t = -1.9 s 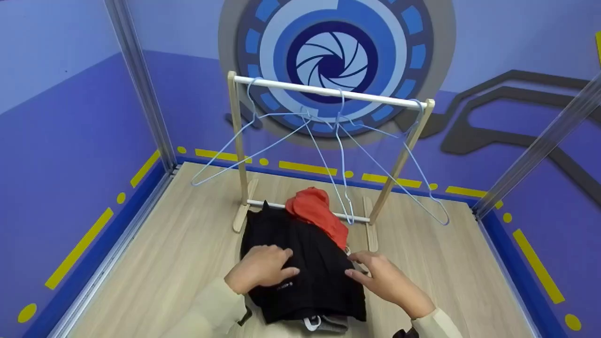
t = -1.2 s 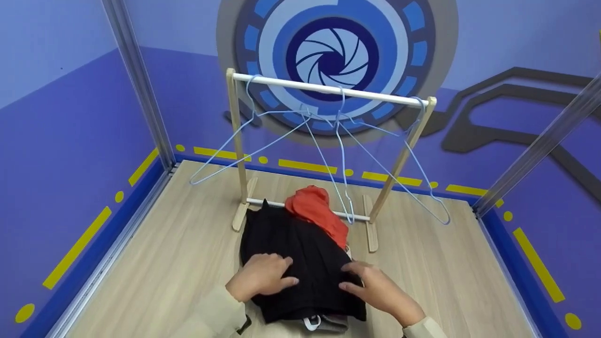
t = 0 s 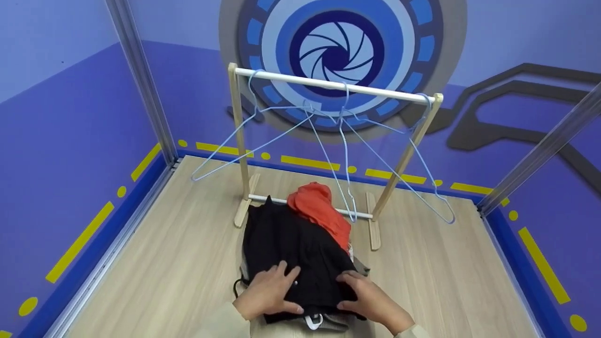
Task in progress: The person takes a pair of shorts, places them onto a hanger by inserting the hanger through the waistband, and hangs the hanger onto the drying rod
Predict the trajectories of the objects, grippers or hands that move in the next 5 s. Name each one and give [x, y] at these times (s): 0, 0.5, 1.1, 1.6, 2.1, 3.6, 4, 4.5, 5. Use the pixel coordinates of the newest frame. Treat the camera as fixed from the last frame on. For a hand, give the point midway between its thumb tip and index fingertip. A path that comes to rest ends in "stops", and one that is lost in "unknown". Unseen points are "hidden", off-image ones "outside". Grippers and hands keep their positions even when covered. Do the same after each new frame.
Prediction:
left hand: [306, 292] [307, 289] [297, 288] [280, 277] [276, 267] [296, 257] [300, 252] stops
right hand: [340, 294] [339, 295] [350, 293] [359, 286] [353, 284] [352, 278] [356, 277] stops

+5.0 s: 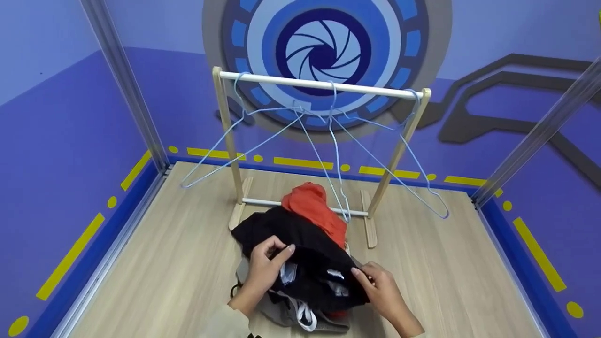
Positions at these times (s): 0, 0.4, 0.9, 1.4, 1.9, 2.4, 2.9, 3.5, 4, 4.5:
right hand: [356, 275] [357, 278] [353, 277] [351, 281] [371, 261] [405, 232] [419, 216] [432, 204] [433, 200] [423, 198]

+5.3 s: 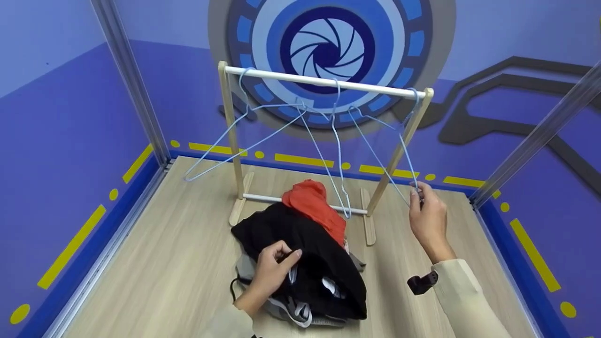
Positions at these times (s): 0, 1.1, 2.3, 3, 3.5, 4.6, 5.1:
light blue wire hanger: [393, 153] [401, 149] [395, 167] [381, 188] [377, 194] [366, 213] [364, 217]
left hand: [300, 258] [299, 257] [298, 259] [298, 259] [297, 259] [292, 255] [286, 248]
right hand: [414, 190] [423, 189] [427, 214] [419, 227] [418, 232] [414, 247] [414, 252]

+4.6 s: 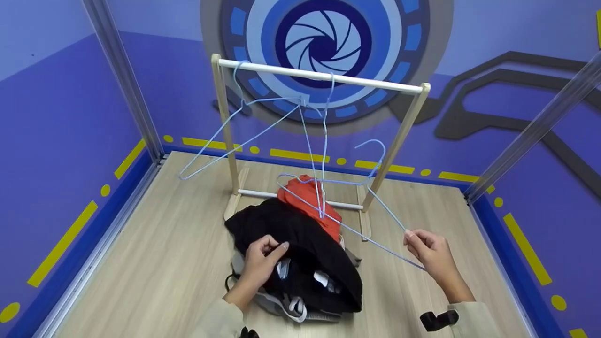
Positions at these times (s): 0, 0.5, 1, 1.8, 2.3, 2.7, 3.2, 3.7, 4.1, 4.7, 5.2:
light blue wire hanger: [362, 208] [360, 212] [359, 220] [356, 235] [353, 245] [353, 247] [345, 258] [340, 256] [339, 255] [337, 256] [321, 257]
left hand: [288, 251] [281, 244] [273, 234] [264, 228] [261, 227] [261, 228] [262, 228] [262, 227] [263, 227] [263, 228] [271, 229]
right hand: [409, 243] [409, 247] [412, 252] [412, 261] [414, 269] [414, 273] [411, 279] [408, 279] [408, 277] [406, 278] [394, 280]

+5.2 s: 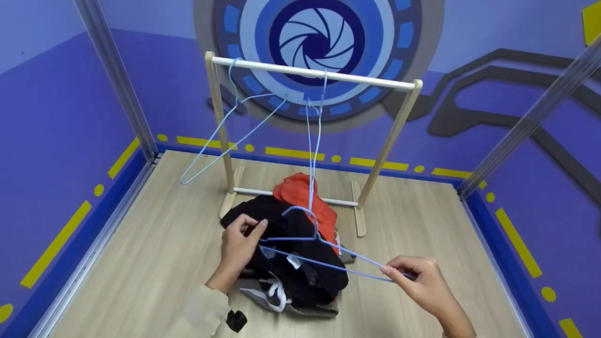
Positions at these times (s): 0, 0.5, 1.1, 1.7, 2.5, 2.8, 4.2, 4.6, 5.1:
light blue wire hanger: [316, 253] [308, 252] [301, 250] [300, 248] [300, 250] [300, 252] [286, 253] [284, 251] [280, 246]
left hand: [266, 226] [270, 227] [274, 227] [282, 227] [291, 238] [295, 242] [297, 248] [295, 245] [291, 240]
right hand: [388, 273] [377, 274] [369, 273] [368, 272] [369, 273] [368, 273] [353, 276] [359, 274] [360, 270]

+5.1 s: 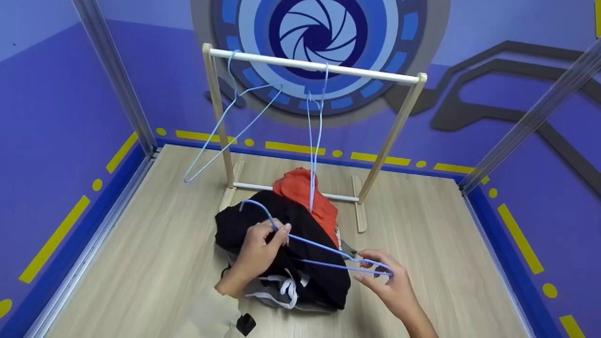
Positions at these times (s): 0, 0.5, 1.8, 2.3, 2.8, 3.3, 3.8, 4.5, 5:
light blue wire hanger: [280, 243] [281, 242] [275, 237] [269, 234] [265, 235] [264, 237] stops
left hand: [291, 237] [290, 235] [284, 230] [279, 227] [276, 227] [275, 229] stops
right hand: [361, 267] [348, 278] [348, 276] [362, 265] [372, 257] [378, 249] [384, 242] [384, 240] [378, 241]

